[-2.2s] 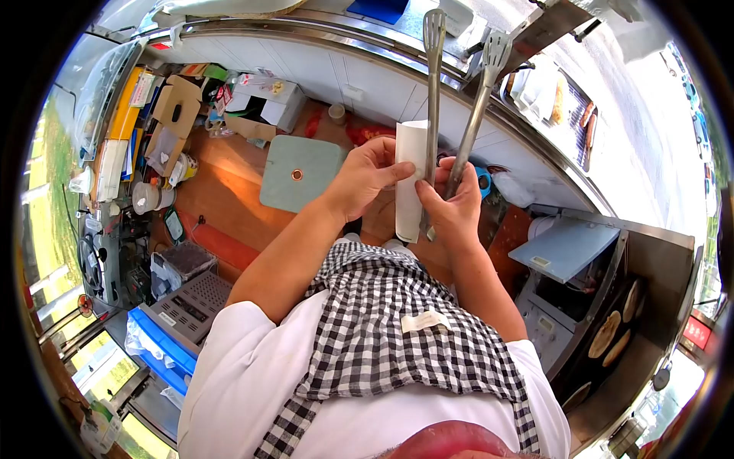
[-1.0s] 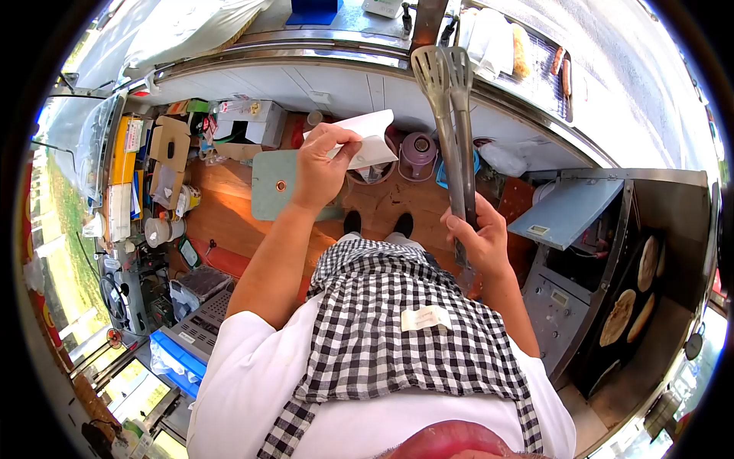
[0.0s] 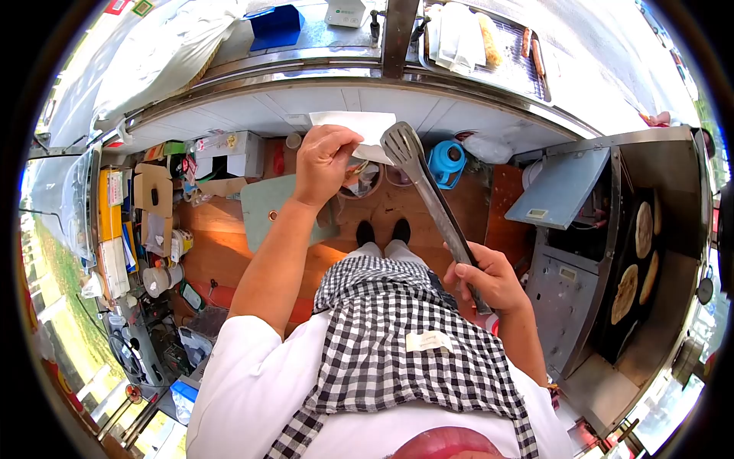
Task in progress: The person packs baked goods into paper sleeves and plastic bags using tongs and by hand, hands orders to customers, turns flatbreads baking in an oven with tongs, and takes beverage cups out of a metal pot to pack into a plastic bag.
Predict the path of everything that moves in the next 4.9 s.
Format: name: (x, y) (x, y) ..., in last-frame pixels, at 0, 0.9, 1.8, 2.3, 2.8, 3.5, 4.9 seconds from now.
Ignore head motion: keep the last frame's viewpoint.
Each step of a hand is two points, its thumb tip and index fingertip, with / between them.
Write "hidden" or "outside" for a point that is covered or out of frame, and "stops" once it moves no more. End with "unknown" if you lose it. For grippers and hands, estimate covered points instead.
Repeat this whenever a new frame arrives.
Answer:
metal tongs: (436, 209) (439, 224) (554, 93) (523, 64) (554, 62) (563, 59) (571, 88)
white paper sleeve: (358, 133) (389, 153) (418, 118) (441, 126) (482, 90) (501, 78) (488, 60)
golden oblong flatbread: (490, 41) (490, 41) (490, 41) (490, 41) (523, 30) (534, 26) (491, 44)
left hand: (353, 144)/(358, 139) (391, 170)/(399, 166) (449, 91)/(452, 85) (466, 94)/(468, 87) (504, 59)/(502, 55) (524, 46)/(522, 44) (524, 62)/(523, 55)
right hand: (459, 267)/(451, 261) (444, 254)/(440, 253) (571, 109)/(560, 105) (541, 71)/(531, 70) (569, 75)/(559, 71) (581, 86)/(574, 74) (567, 94)/(578, 103)

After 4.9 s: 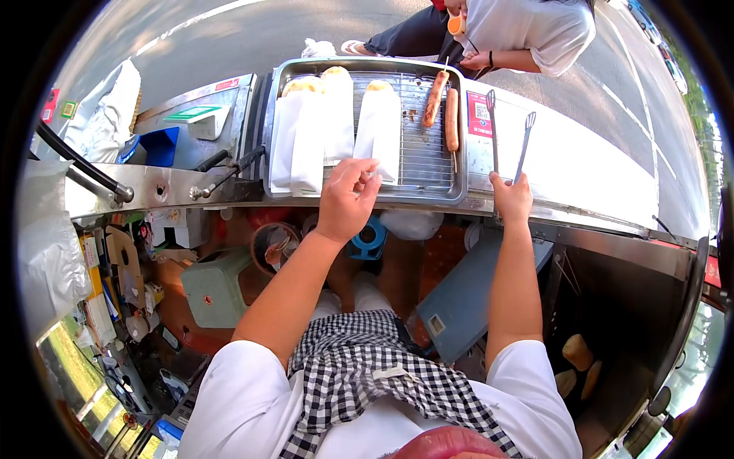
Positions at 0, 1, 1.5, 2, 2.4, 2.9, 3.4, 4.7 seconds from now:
white paper sleeve: (377, 138) (392, 121) stops
translucent plastic bag: hidden hidden hidden (67, 243) (200, 313) (241, 379) (370, 377) (334, 335)
left hand: (377, 178)/(376, 164) (101, 312)/(93, 299) unknown
right hand: (493, 175)/(514, 180) (312, 249)/(315, 247) (188, 358)/(186, 341) (168, 361)/(156, 313) (179, 306)/(184, 297) (225, 345)/(229, 337) (407, 364)/(395, 355) (404, 327)/(429, 307)

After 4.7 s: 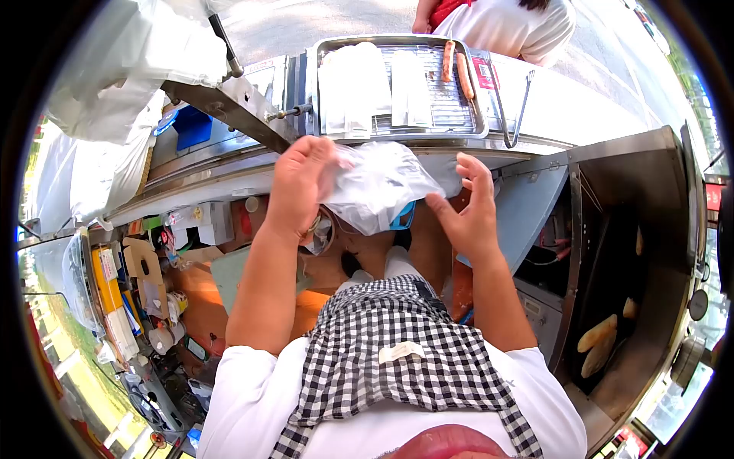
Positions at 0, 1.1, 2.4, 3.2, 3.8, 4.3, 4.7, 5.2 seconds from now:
white paper sleeve: (411, 92) (411, 92) (411, 92) (394, 91) (417, 35) (395, 106) (397, 128) hidden
golden oblong flatbread: (409, 80) (409, 80) (409, 80) (394, 81) (416, 15) (371, 91) (375, 132) hidden
translucent plastic bag: (378, 186) (354, 174) (350, 109) (388, 96) (384, 97) (374, 100) stops
flatbread in white paper sleeve: (356, 94) (355, 106) (382, 113) (388, 118) (389, 127) hidden hidden hidden
left hand: (326, 138)/(336, 154) (305, 150)/(302, 153) (326, 56)/(328, 61) (346, 67)/(343, 72) (339, 52)/(340, 62) (330, 50)/(328, 57) (346, 44)/(346, 51) (359, 84)/(356, 89)
right hand: (439, 180)/(456, 162) (345, 80)/(352, 82) (404, 103)/(405, 100) (389, 81)/(410, 85) (418, 27)/(422, 27) (406, 84)/(408, 81) (417, 106)/(419, 104) (349, 73)/(366, 76)

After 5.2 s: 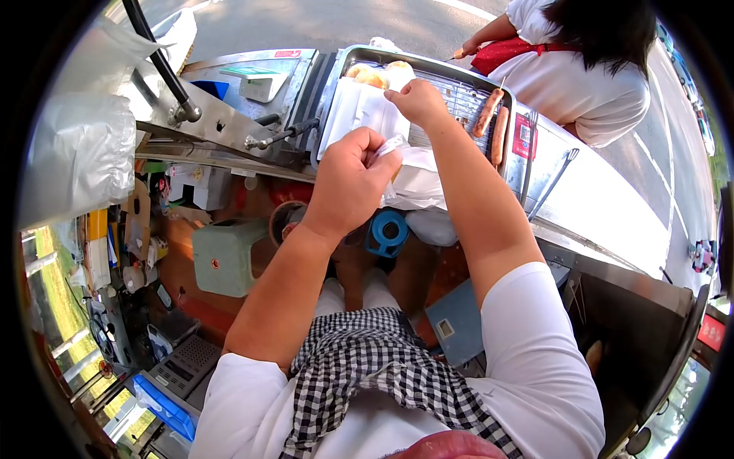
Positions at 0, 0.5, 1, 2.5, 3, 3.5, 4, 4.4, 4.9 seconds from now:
translucent plastic bag: (413, 178) (397, 182) (402, 180) (434, 177) (369, 174) (360, 165) (398, 172) (402, 155) (397, 160)
flatbread in white paper sleeve: (367, 106) (348, 125) (379, 72) (433, 178) hidden hidden hidden hidden hidden
flatbread in white paper sleeve: (342, 112) (342, 112) (342, 112) (342, 112) (342, 112) (320, 111) (347, 66) (405, 52) (402, 115)
left hand: (396, 155)/(390, 158) (390, 187)/(383, 190) (375, 155)/(374, 162) (397, 133)/(402, 144) (381, 185)/(388, 189) (363, 182)/(371, 187) (349, 151)/(357, 156) (342, 99)/(352, 101) (342, 80)/(351, 86)
right hand: (386, 95)/(406, 101) (354, 122)/(374, 124) (403, 71)/(409, 76) (468, 132)/(479, 125) (337, 109)/(365, 120) (357, 95)/(360, 105) (391, 66)/(400, 68) (432, 93)/(443, 97) (446, 145)/(447, 138)

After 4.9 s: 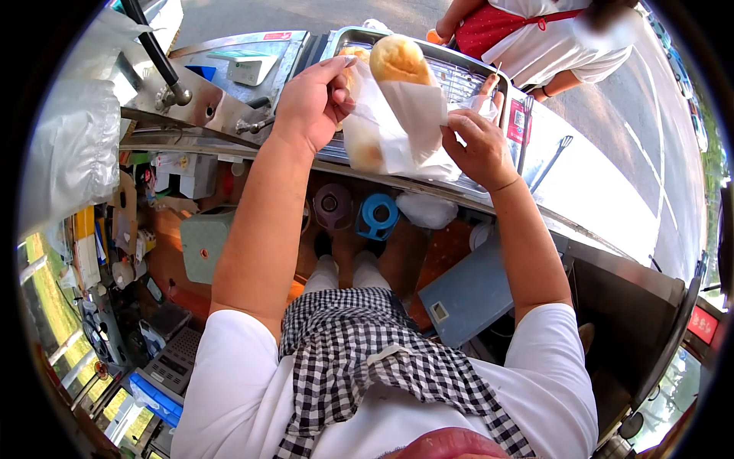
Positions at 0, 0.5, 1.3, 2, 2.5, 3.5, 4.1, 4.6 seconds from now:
translucent plastic bag: (396, 143) (422, 153) (397, 156) (430, 142) (424, 143) (432, 157) (442, 150) (445, 145)
flatbread in white paper sleeve: (409, 98) (421, 129) (428, 128) (441, 128) hidden hidden hidden hidden
flatbread in white paper sleeve: (390, 67) (390, 67) (387, 82) (461, 36) (415, 125) (437, 132) (445, 128) (435, 124)
left hand: (338, 60)/(348, 67) (384, 77)/(392, 88) (387, 134)/(394, 131) (369, 77)/(378, 78) (358, 73)/(370, 75) (375, 92)/(384, 97) (355, 103)/(369, 101) (353, 87)/(367, 90)
right hand: (446, 129)/(447, 122) (463, 143)/(464, 143) (389, 80)/(401, 82) (475, 48)/(479, 43) (461, 119)/(459, 117) (491, 142)/(486, 141) (533, 126)/(531, 117) (536, 94)/(525, 87)

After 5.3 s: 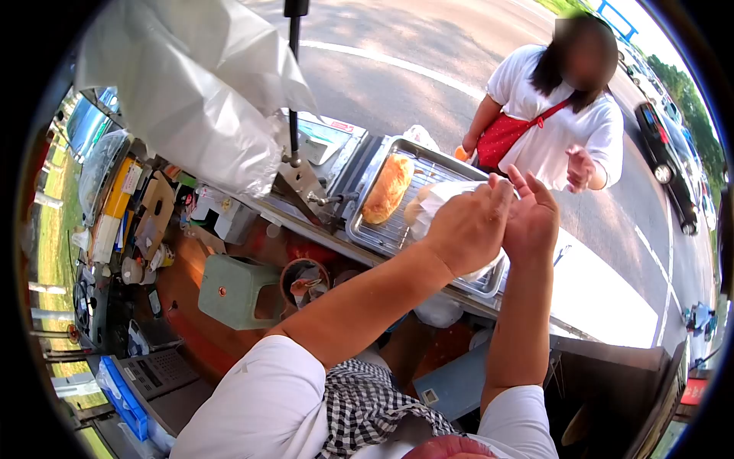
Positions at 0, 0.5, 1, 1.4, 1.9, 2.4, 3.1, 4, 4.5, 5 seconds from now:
translucent plastic bag: (445, 216) (504, 179) (552, 180) (588, 170) (610, 219) hidden hidden hidden hidden hidden
left hand: (499, 217)/(502, 190) (367, 273)/(366, 244) (320, 315)/(319, 299) (326, 318)/(328, 303) (303, 322)/(309, 309) (302, 349)/(311, 341) (355, 425)/(365, 423) (344, 407)/(350, 401) (330, 412)/(330, 409) (349, 430)/(350, 429)
right hand: (528, 177)/(510, 169) (585, 128)/(574, 119) (605, 141)/(602, 137) (611, 169)/(614, 164) (466, 312)/(471, 304) (428, 447)/(435, 439) outside outside outside outside

